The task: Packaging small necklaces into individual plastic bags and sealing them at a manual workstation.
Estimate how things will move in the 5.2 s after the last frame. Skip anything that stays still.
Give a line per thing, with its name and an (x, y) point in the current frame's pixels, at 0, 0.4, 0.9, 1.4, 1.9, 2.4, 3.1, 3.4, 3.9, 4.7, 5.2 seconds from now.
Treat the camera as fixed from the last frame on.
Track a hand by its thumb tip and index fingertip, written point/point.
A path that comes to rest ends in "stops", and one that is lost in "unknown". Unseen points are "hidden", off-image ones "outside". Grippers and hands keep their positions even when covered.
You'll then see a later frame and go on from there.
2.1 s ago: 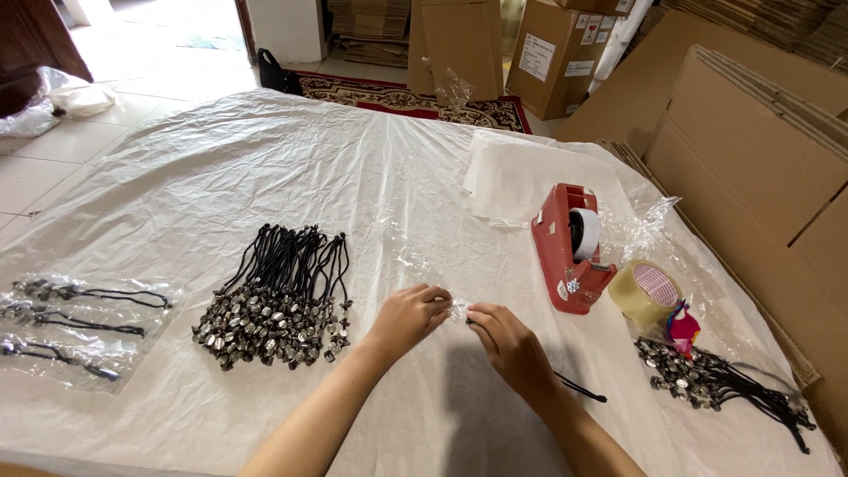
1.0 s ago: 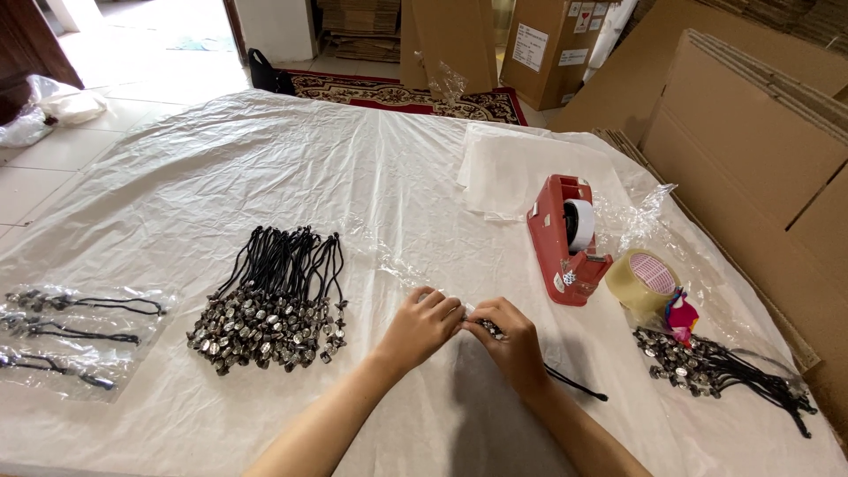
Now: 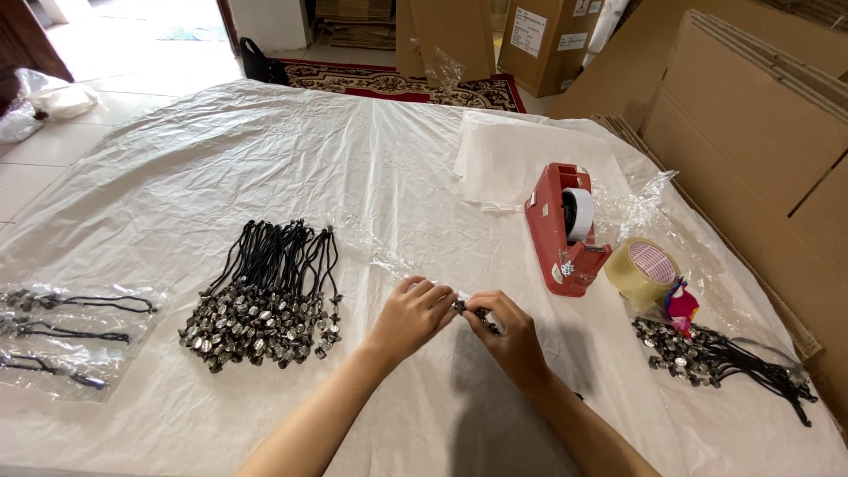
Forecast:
black cord necklace with metal charms: (494, 327) (495, 317) (499, 326) (477, 320) (485, 311) (485, 307) (481, 308) (468, 318) (466, 320) (464, 336) (473, 322)
narrow clear plastic bag: (392, 262) (399, 265) (401, 266) (383, 255) (408, 256) (380, 273) (405, 257) (404, 255) (406, 259) (394, 258) (398, 256)
left hand: (455, 304)/(453, 301) (456, 305)/(458, 303) (461, 311)/(460, 306) (446, 297)/(446, 289) (455, 301)/(461, 289) (446, 304)/(438, 305) (450, 312)/(455, 296) (446, 306)/(449, 293) (453, 310)/(452, 297) (432, 310)/(444, 288) (445, 321)/(458, 300)
right hand: (463, 312)/(465, 309) (475, 307)/(481, 302) (461, 315)/(469, 312) (459, 322)/(466, 295) (468, 307)/(465, 300) (472, 306)/(472, 295) (471, 307)/(471, 301) (460, 320)/(455, 312) (453, 327)/(454, 317) (461, 328)/(461, 317) (466, 325)/(465, 319)

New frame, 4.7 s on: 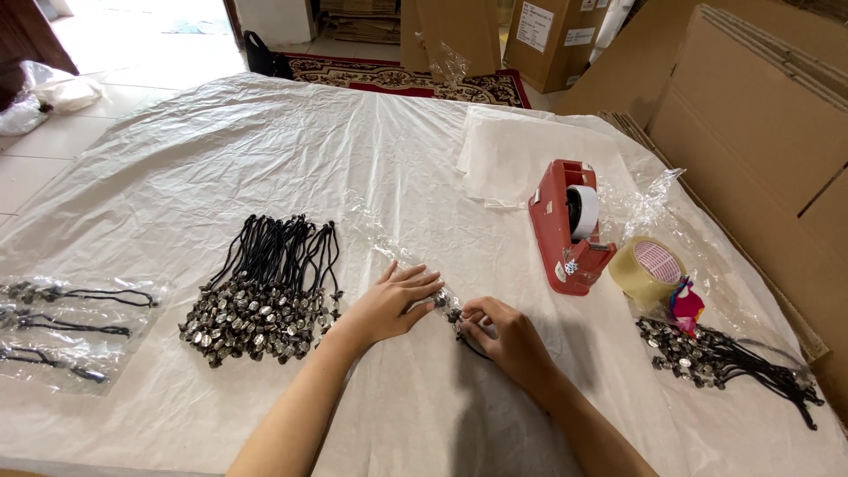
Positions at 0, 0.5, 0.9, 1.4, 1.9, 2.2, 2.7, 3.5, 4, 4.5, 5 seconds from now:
black cord necklace with metal charms: (465, 334) (474, 319) (475, 321) (476, 330) (469, 322) (467, 322) (463, 314) (474, 321) (471, 314) (481, 311) (479, 318)
narrow clear plastic bag: (395, 254) (399, 253) (400, 252) (398, 253) (397, 253) (396, 250) (396, 249) (430, 250) (422, 250) (403, 249) (402, 247)
left hand: (433, 307)/(445, 285) (446, 318)/(460, 297) (453, 327)/(465, 297) (450, 324)/(462, 296) (450, 324)/(461, 282) (449, 326)/(461, 292) (436, 314)/(439, 270) (454, 335)/(458, 300) (439, 317)/(455, 304) (441, 315)/(456, 298) (443, 316)/(459, 292)
right hand: (462, 326)/(462, 314) (467, 322)/(466, 316) (461, 319)/(460, 313) (465, 338)/(461, 327) (471, 333)/(464, 311) (461, 344)/(454, 302) (461, 332)/(458, 307) (463, 317)/(458, 308) (470, 325)/(466, 314) (472, 327)/(475, 306) (488, 316)/(482, 308)

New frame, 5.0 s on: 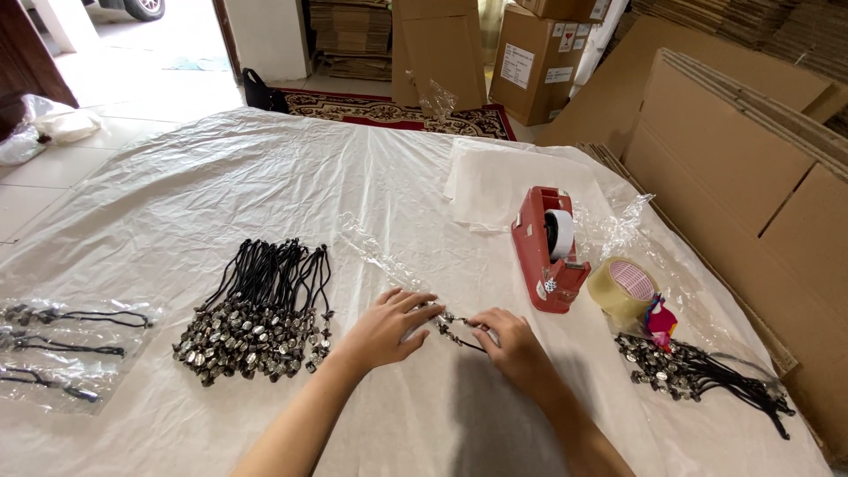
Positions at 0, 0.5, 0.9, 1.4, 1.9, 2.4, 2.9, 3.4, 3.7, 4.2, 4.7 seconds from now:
black cord necklace with metal charms: (465, 334) (465, 341) (466, 338) (465, 336) (471, 344) (472, 340) (470, 341) (471, 321) (484, 288) (491, 215) (516, 260)
narrow clear plastic bag: (391, 266) (391, 266) (392, 266) (395, 269) (401, 268) (405, 267) (400, 267) (368, 303) (416, 296) (464, 290) (476, 316)
left hand: (430, 332)/(445, 309) (430, 331)/(444, 315) (430, 332)/(444, 314) (435, 331)/(442, 318) (443, 332)/(447, 313) (431, 324)/(442, 297) (438, 317)/(441, 310) (439, 317)/(439, 312) (466, 308)/(466, 295) (484, 275)/(483, 238) (495, 321)/(498, 283)
right hand: (473, 332)/(467, 324) (471, 340)/(456, 331) (473, 335)/(467, 331) (457, 338)/(454, 330) (453, 330)/(453, 323) (459, 319)/(457, 313) (458, 322)/(457, 314) (472, 344)/(479, 316) (503, 281)/(492, 268) (513, 188)/(502, 186) (518, 278)/(501, 239)

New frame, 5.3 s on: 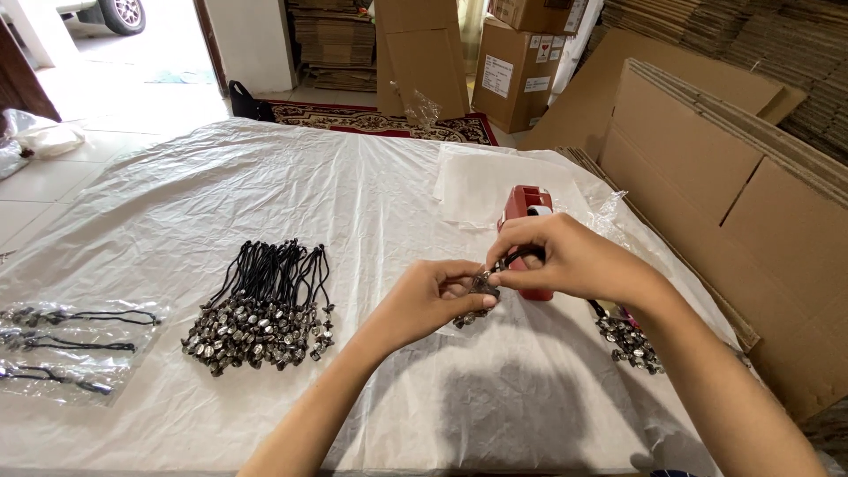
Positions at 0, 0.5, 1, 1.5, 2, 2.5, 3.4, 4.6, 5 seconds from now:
black cord necklace with metal charms: (497, 269) (492, 232) (495, 239) (492, 239) (483, 259) (462, 225) (474, 221) (495, 241) (491, 255)
narrow clear plastic bag: (468, 305) (459, 262) (470, 277) (470, 281) (480, 285) (457, 267) (462, 276) (486, 277) (489, 276)
left hand: (491, 305)/(493, 279) (478, 260)/(476, 234) (494, 276)/(490, 247) (493, 272)/(491, 243) (498, 277)/(494, 251) (467, 232)/(464, 215) (492, 240)/(483, 218) (522, 222)/(526, 205) (527, 221)/(531, 206)
right hand: (495, 284)/(490, 273) (522, 247)/(501, 204) (509, 220)/(502, 225) (503, 226)/(497, 217) (490, 256)/(481, 252) (516, 217)/(520, 225) (511, 208)/(507, 166) (509, 186)/(513, 168) (506, 187)/(516, 176)

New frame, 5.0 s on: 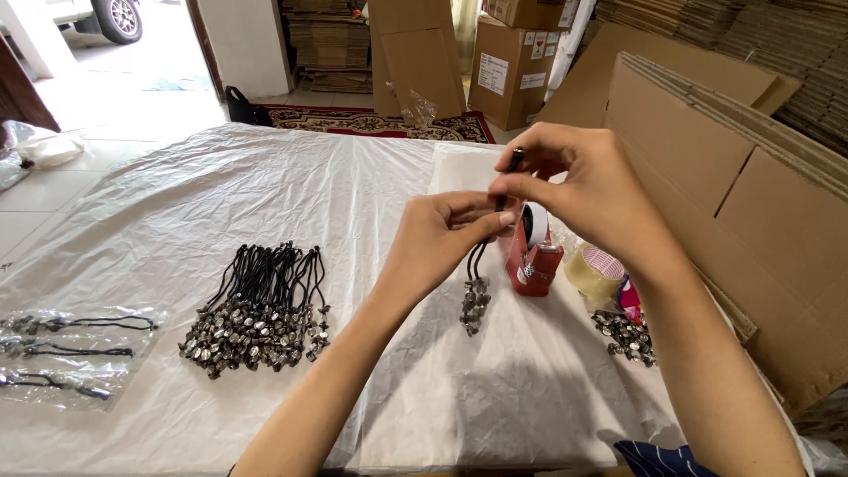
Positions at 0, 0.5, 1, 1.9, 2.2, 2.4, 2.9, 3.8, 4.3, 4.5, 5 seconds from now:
black cord necklace with metal charms: (477, 252) (471, 269) (469, 270) (467, 270) (464, 276) (473, 286) (459, 295) (427, 296) stops
narrow clear plastic bag: (476, 273) (470, 273) (467, 272) (467, 271) (464, 276) (473, 282) (466, 280) (432, 312) (430, 299) stops
left hand: (511, 217)/(516, 203) (503, 211)/(508, 189) (494, 204)/(495, 189) (488, 201)/(494, 199) (486, 205)/(492, 199) (483, 216)/(492, 206) (490, 296)/(487, 236) (414, 300)/(426, 281) (428, 333)/(435, 308) (423, 332)/(437, 330) (411, 324)/(432, 315)
right hand: (490, 184)/(499, 173) (490, 183)/(493, 180) (497, 205)/(487, 178) (497, 214)/(492, 202) (495, 217)/(490, 206) (497, 212)/(495, 203) (506, 193)/(510, 192) (468, 390)/(466, 385) (447, 352)/(442, 329) (451, 349)/(446, 320) (452, 343)/(448, 327)

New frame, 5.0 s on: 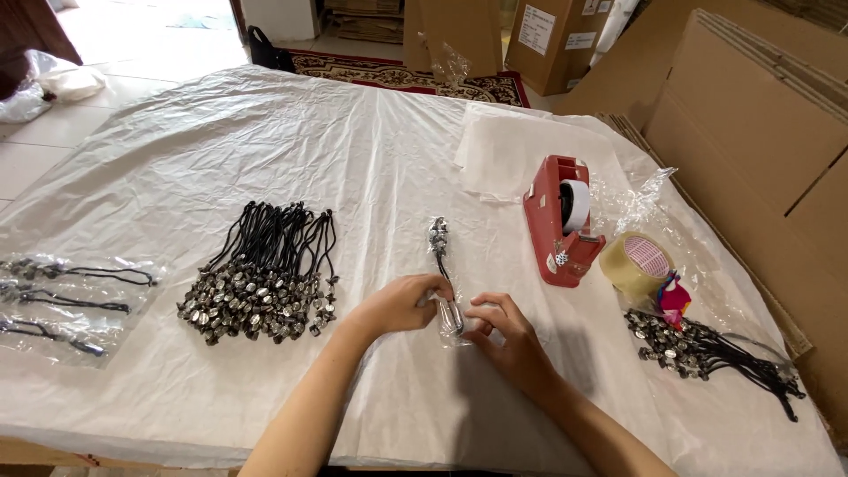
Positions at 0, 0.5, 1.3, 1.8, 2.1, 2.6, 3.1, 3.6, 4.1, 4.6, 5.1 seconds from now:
left hand: (425, 306)/(448, 299) (449, 306)/(452, 302) (449, 319)/(457, 313) stops
right hand: (468, 333)/(466, 315) (468, 334)/(467, 322) (560, 262)/(564, 256) (586, 223)/(594, 236) (593, 217)/(595, 228) (603, 229)/(599, 237) (608, 239)/(598, 251) (595, 232)/(588, 249) (598, 231)/(585, 239) stops

